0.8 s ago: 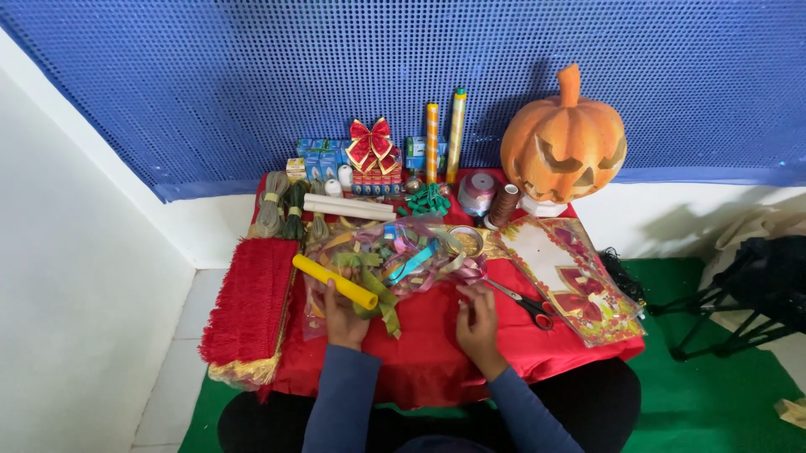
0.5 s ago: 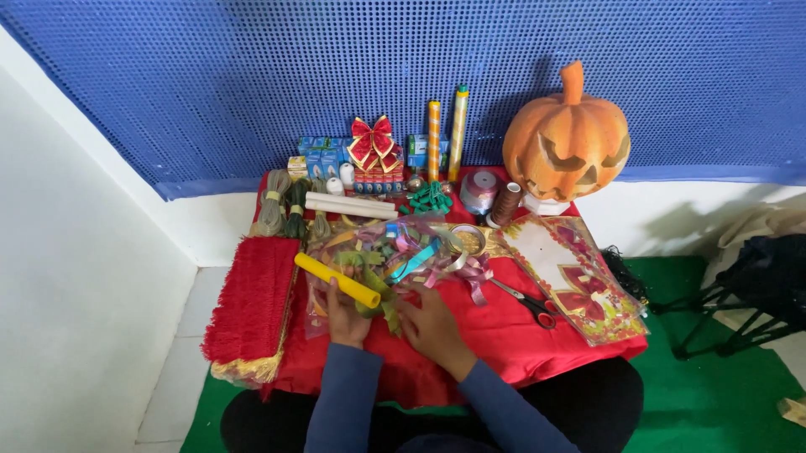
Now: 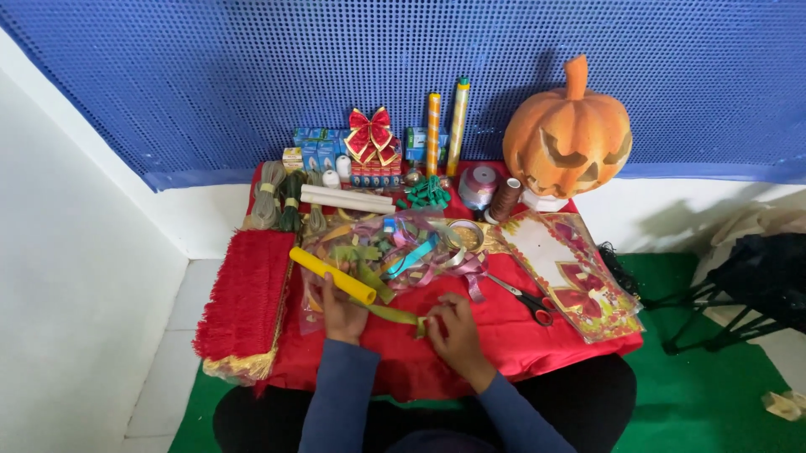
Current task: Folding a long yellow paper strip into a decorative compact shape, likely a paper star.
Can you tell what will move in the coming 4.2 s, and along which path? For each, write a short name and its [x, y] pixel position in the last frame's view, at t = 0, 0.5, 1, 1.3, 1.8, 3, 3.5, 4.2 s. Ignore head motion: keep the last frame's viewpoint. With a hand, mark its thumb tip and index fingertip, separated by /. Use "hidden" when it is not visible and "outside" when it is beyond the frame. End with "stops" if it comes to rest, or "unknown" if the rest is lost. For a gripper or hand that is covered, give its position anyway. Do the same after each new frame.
yellow tube roll: [332, 276] [330, 276] [332, 275] [331, 276] [336, 276] [340, 276] [347, 276] [396, 305]
olive green ribbon strip: [383, 311] [361, 321] [363, 321] [360, 322] [363, 322] [388, 336] [391, 345] [386, 355]
left hand: [327, 273]/[346, 266] [321, 275]/[341, 265] [328, 274]/[345, 265] [321, 275]/[341, 266] [329, 274]/[352, 266] [336, 274]/[351, 267] [344, 273]/[366, 267] [403, 316]/[415, 318]
right hand: [432, 316]/[430, 311] [574, 296]/[578, 295] [582, 305]/[596, 307] [533, 298]/[542, 303] [399, 313]/[393, 301] [411, 399]/[415, 402] [425, 407]/[427, 405] [428, 302]/[417, 304]

